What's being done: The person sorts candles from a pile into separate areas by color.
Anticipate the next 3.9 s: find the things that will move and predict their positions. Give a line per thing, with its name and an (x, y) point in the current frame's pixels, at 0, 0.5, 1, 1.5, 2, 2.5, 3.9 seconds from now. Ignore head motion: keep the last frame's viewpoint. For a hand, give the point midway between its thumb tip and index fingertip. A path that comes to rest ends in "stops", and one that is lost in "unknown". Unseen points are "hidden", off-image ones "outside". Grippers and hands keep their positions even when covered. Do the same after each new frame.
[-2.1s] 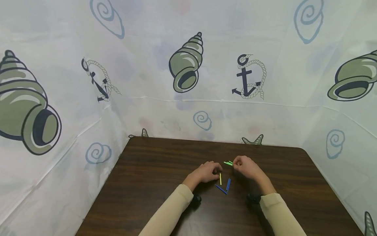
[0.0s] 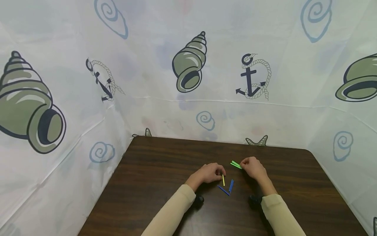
right hand: (236, 165) (237, 162) (236, 163) (235, 165) (225, 172) (219, 179) (223, 179)

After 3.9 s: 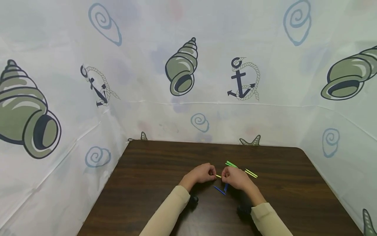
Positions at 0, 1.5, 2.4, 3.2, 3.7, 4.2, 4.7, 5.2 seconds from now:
yellow candle: (219, 176) (250, 174) stops
left hand: (210, 177) (222, 184) (217, 182) (214, 181) stops
right hand: (218, 178) (249, 172) (249, 172) (236, 172) (221, 183) stops

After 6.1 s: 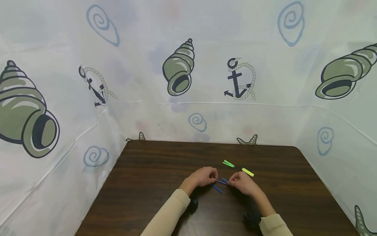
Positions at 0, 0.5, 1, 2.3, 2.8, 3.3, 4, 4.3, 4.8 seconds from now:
blue candle: (226, 181) (241, 180) (257, 180) (262, 179) (264, 180) stops
blue candle: (221, 182) (221, 182) (220, 181) (221, 182) (221, 182) (221, 182) (221, 181) (221, 182) (229, 180)
right hand: (224, 183) (238, 184) (254, 182) (261, 180) (240, 178) (220, 181) (219, 183) (219, 184) (228, 183)

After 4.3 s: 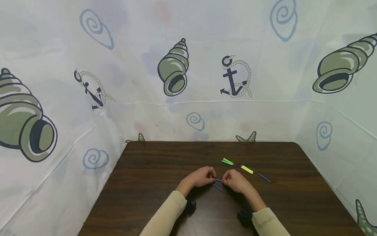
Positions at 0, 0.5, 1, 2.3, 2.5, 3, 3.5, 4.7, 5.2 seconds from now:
blue candle: (219, 180) (227, 178) (243, 179) (263, 178) stops
blue candle: (217, 187) (217, 187) (218, 185) (218, 184) (219, 183) (220, 182) (217, 183) (217, 184) (231, 186)
right hand: (218, 182) (227, 182) (242, 182) (264, 182) (264, 181) (240, 178) (215, 183) (216, 185) (229, 188)

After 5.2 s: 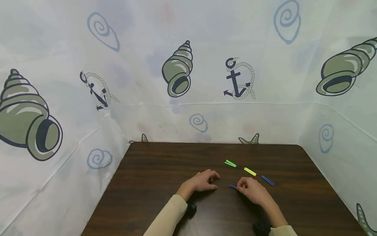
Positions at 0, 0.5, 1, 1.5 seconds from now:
blue candle: (234, 187) (252, 190) (262, 187) (264, 174)
right hand: (233, 189) (249, 192) (260, 189) (263, 177)

